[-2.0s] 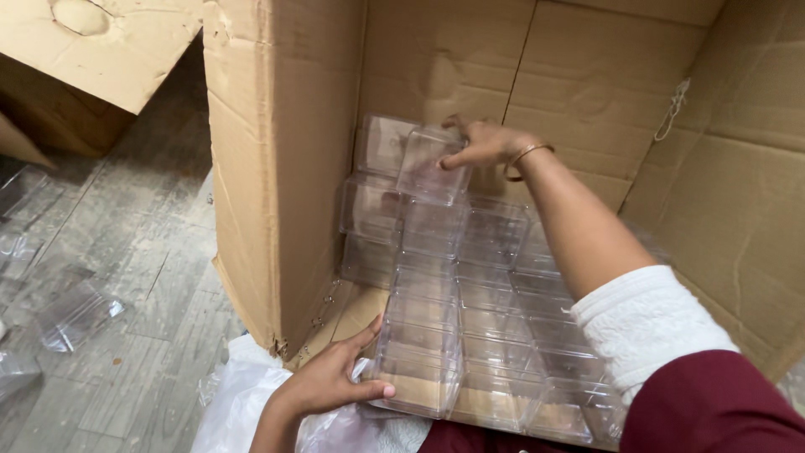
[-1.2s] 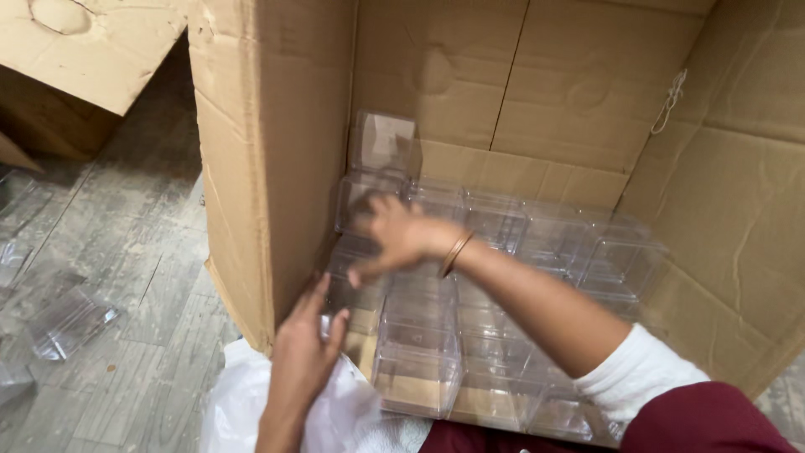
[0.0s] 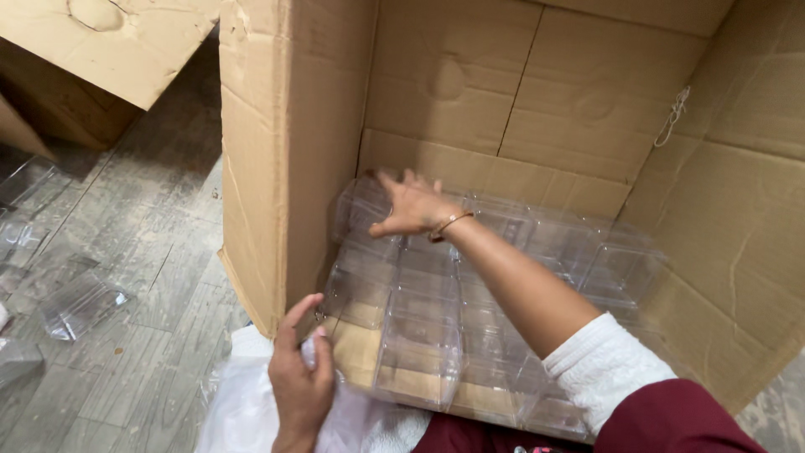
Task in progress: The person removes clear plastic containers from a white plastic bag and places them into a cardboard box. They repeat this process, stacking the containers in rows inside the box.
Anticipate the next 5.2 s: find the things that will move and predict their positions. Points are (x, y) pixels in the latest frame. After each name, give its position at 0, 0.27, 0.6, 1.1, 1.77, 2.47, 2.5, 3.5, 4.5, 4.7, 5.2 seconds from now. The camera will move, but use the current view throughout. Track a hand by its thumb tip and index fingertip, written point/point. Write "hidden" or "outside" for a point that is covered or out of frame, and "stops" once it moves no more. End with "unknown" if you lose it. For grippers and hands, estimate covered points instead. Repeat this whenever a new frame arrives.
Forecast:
clear plastic container: (367, 209) (338, 287) (350, 357) (357, 363) stops
clear plastic container: (441, 216) (441, 216) (441, 216) (441, 216) (441, 216) (441, 216) (441, 216) (457, 183) hidden hidden hidden
clear plastic container: (623, 267) (623, 267) (623, 267) (623, 267) (630, 264) (630, 264) (631, 264) (632, 254) (649, 204) (655, 220) (636, 202)
bunch of white plastic bags: (277, 409) (277, 422) outside (314, 283) (340, 248) (362, 259) (368, 259) (370, 237) (382, 300) stops
left hand: (318, 330)/(307, 298) (239, 340)/(237, 310) (327, 337)/(304, 295) (404, 223)/(404, 184) (434, 207)/(449, 177) (501, 257)/(495, 195) (505, 260)/(498, 196) (456, 181)/(456, 151) (514, 276)/(496, 241) (517, 278)/(501, 237) (520, 280)/(501, 235)
right hand: (370, 239)/(374, 167) (381, 318)/(358, 227) (373, 348)/(365, 265) (520, 256)/(507, 193) (605, 257)/(593, 189) (639, 290)/(619, 219) (641, 289)/(621, 219) (638, 250)/(606, 219) (678, 231)/(663, 170) (674, 246)/(665, 184) (615, 286)/(591, 234)

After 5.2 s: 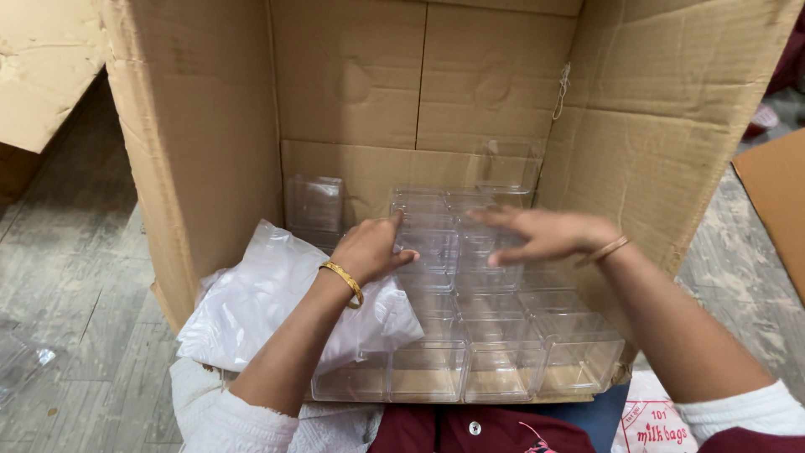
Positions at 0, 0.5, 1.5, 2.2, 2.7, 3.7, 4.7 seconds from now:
clear plastic container: (314, 204) (314, 196) (312, 236) hidden hidden hidden hidden
clear plastic container: (508, 170) (504, 160) (505, 170) (559, 165) (479, 414) (497, 415) (502, 419)
bunch of white plastic bags: (289, 302) (270, 251) (318, 350) (341, 410) outside (414, 445) (413, 429)
left hand: (416, 258)/(398, 220) (298, 172)/(297, 166) (427, 272)/(394, 211) (402, 352)/(405, 282) (381, 388)/(446, 366) (462, 386)/(484, 382) (473, 382)/(482, 393)
right hand: (503, 249)/(480, 206) (511, 168)/(503, 142) (523, 197)/(534, 182) (571, 194)/(577, 183) (573, 366)/(566, 354) outside/(533, 348) outside/(538, 355)

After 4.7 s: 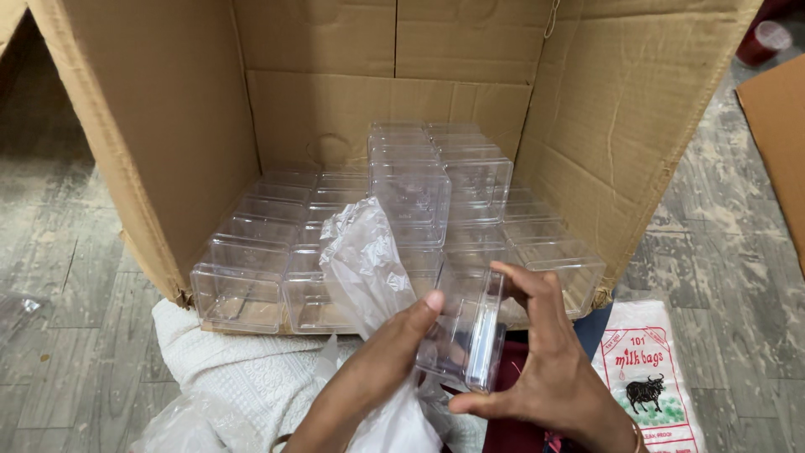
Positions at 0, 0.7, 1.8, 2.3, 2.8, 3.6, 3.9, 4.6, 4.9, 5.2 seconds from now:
clear plastic container: (463, 327) (465, 351) hidden hidden hidden hidden hidden hidden hidden hidden
clear plastic container: (566, 282) (566, 282) (566, 282) (566, 282) (566, 282) (566, 282) (566, 282) (566, 282) (571, 281) (611, 359)
bunch of white plastic bags: (377, 346) (406, 296) (335, 346) (376, 366) (386, 366) (402, 389) (412, 383) (419, 388) (418, 371) (436, 392)
thin translucent plastic bag: hidden hidden hidden (447, 290) (432, 349) (472, 331) (479, 339) (568, 358) (579, 344) (613, 376)
left hand: (435, 295)/(452, 313) (489, 358)/(492, 299) (354, 263)/(344, 273) (401, 286)/(411, 276) (431, 277)/(455, 273) (458, 314)/(472, 277) (449, 282)/(460, 270) (504, 306)/(491, 307) (535, 294)/(542, 258) (566, 317)/(575, 301)
right hand: (455, 407)/(502, 262) (500, 372)/(467, 278) (377, 376)/(366, 347) (493, 236)/(490, 230) outside/(418, 447) (504, 300)/(495, 286) (488, 311)/(480, 297) (662, 330)/(643, 327) (627, 299)/(611, 270) (664, 338)/(662, 320)

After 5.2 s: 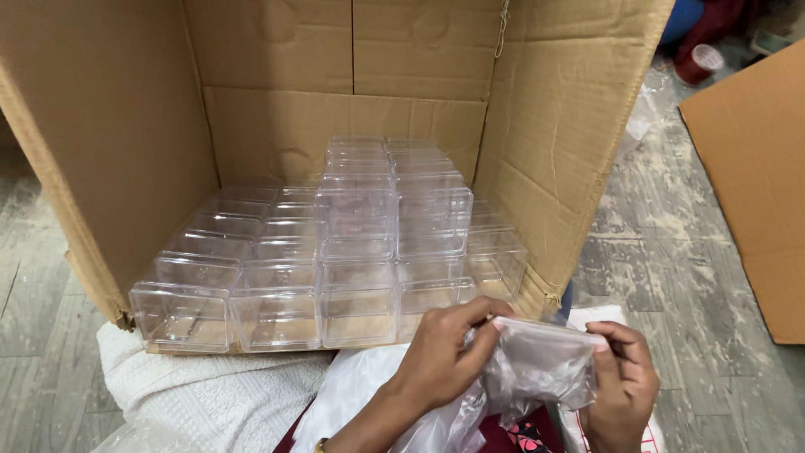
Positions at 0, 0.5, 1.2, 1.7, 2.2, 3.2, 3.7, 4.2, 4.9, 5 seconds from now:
clear plastic container: (543, 362) (457, 332) (613, 256) hidden hidden hidden hidden hidden hidden hidden
clear plastic container: (434, 302) (434, 302) (434, 302) (434, 302) (434, 302) (426, 296) (382, 322) (491, 307) hidden hidden
bunch of white plastic bags: (365, 403) (377, 415) (285, 395) (326, 371) (321, 374) (292, 380) (285, 392) (325, 372) (342, 363) (341, 363)
thin translucent plastic bag: (535, 377) (458, 352) (616, 259) (567, 222) stops
thin translucent plastic bag: hidden hidden hidden hidden hidden (391, 380) (351, 375) (473, 364) (599, 180) (599, 180)
left hand: (492, 322)/(501, 306) (412, 272)/(418, 257) (279, 278)/(282, 268) (303, 244)/(315, 228) (312, 307)/(310, 311) (378, 315)/(386, 282) (324, 301)/(331, 284) (390, 286)/(389, 260) (330, 269)/(351, 258) (324, 269)/(348, 258)
right hand: (593, 339)/(592, 322) (498, 298)/(477, 289) (667, 253)/(652, 255) (397, 315)/(399, 246) (371, 323)/(367, 317) (476, 312)/(457, 280) (425, 288)/(422, 274) (542, 334)/(503, 322) (675, 172)/(649, 163) (646, 204)/(613, 195)

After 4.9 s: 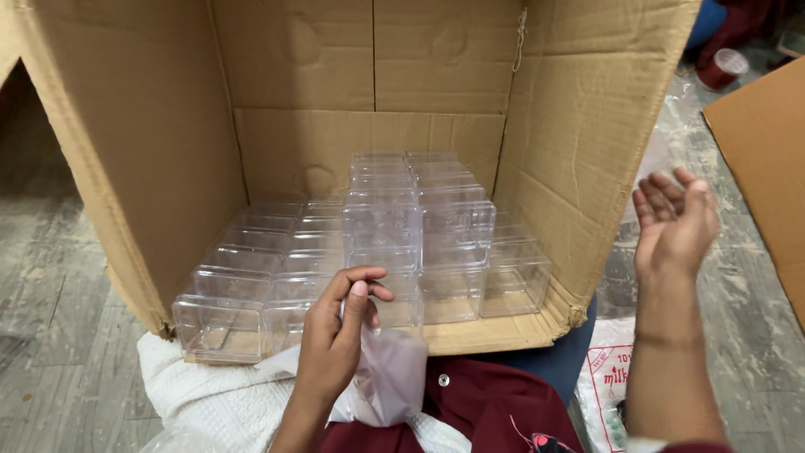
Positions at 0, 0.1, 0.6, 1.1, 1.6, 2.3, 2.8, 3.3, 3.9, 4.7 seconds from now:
clear plastic container: (396, 315) (396, 315) (396, 315) (396, 315) (396, 315) (381, 336) (413, 262) (652, 251) hidden hidden
bunch of white plastic bags: (377, 375) (377, 374) (366, 369) (363, 387) (357, 411) outside (310, 378) (353, 360) (365, 351) (385, 343)
thin translucent plastic bag: hidden hidden hidden hidden hidden (368, 394) (429, 287) (631, 298) (635, 195) hidden
left hand: (364, 284)/(383, 273) (359, 284)/(380, 273) (353, 327)/(351, 289) (361, 323)/(371, 319) (351, 332)/(365, 350) (307, 344)/(312, 316) (341, 244)/(338, 228) (394, 256)/(389, 235) (366, 243)/(381, 233) (398, 263)/(391, 265)
right hand: (703, 184)/(675, 175) (675, 219)/(640, 209) (394, 341)/(392, 333) (431, 303)/(419, 297) (424, 316)/(416, 317) (418, 333)/(394, 310) (423, 256)/(429, 238) (667, 278)/(621, 267) (662, 162)/(687, 140) (443, 273)/(434, 260)

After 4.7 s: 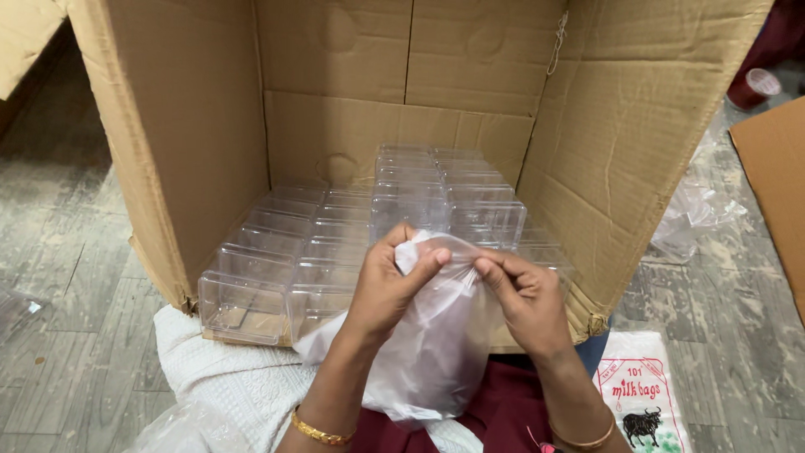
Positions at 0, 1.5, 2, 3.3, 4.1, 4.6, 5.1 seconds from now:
bunch of white plastic bags: (421, 333) (401, 330) (400, 344) (339, 433) (369, 337) (364, 360) (361, 378)
thin translucent plastic bag: hidden (516, 290) (499, 287) (736, 208) hidden hidden hidden
left hand: (443, 255)/(434, 256) (469, 202)/(470, 180) (453, 220)/(462, 197) (389, 335)/(386, 340) (352, 254)/(361, 245) (355, 294)/(353, 292) (335, 293)/(351, 307)
right hand: (482, 269)/(473, 255) (563, 199)/(559, 177) (538, 224)/(522, 189) (778, 225)/(766, 224) (383, 301)/(385, 279) (392, 297)/(382, 283) (397, 299)/(390, 305)

